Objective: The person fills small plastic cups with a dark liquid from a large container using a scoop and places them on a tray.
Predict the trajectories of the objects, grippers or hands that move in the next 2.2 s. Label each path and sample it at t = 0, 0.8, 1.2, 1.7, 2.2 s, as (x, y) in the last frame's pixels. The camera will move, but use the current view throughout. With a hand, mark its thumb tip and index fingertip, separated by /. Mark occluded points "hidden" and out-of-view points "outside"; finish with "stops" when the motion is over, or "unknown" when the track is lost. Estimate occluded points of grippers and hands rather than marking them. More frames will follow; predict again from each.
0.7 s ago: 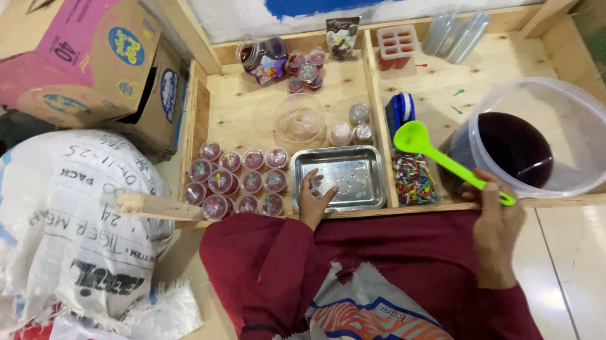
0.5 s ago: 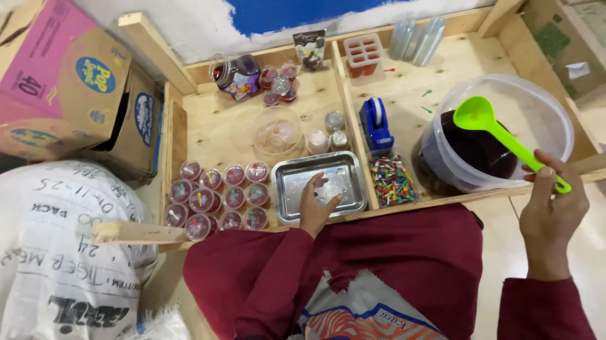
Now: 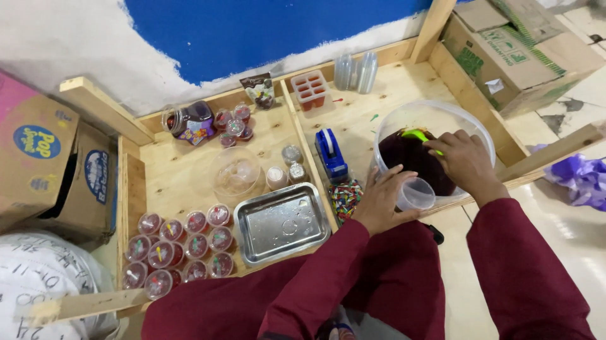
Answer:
green plastic scoop: (424, 141) (403, 164) (419, 157) (400, 164) (428, 163)
left hand: (423, 213)/(416, 176) (415, 210)/(406, 172) stops
right hand: (431, 154)/(426, 144) (399, 164)/(397, 164) (415, 159)/(421, 157) (394, 164)/(393, 165) (422, 165)/(426, 166)

